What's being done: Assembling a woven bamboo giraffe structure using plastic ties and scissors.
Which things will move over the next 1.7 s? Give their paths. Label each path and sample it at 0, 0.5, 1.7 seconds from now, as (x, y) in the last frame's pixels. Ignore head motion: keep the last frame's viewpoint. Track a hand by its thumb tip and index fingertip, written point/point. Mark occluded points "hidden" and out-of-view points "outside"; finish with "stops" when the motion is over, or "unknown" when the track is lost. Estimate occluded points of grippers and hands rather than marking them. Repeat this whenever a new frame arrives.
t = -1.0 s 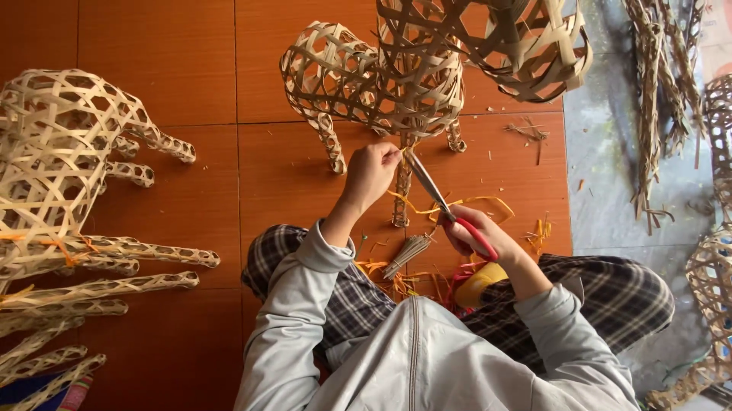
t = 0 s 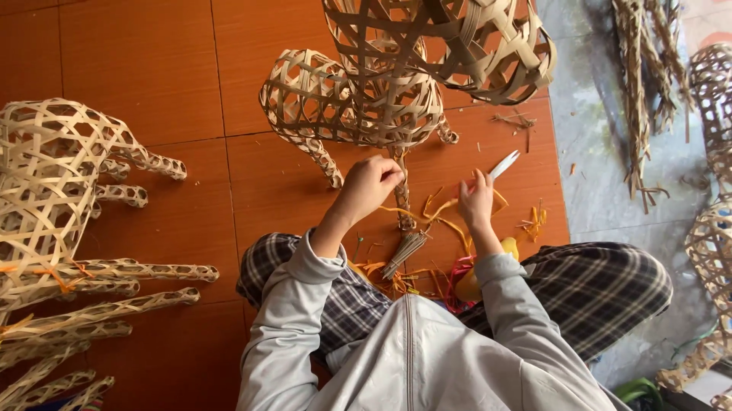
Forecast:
short orange plastic tie: hidden (415, 154) (420, 107)
left hand: (401, 175)/(399, 174) (387, 135)/(383, 119) (395, 120)/(400, 103)
right hand: (462, 180)/(469, 172) (403, 171)/(415, 156) (404, 106)/(392, 99)

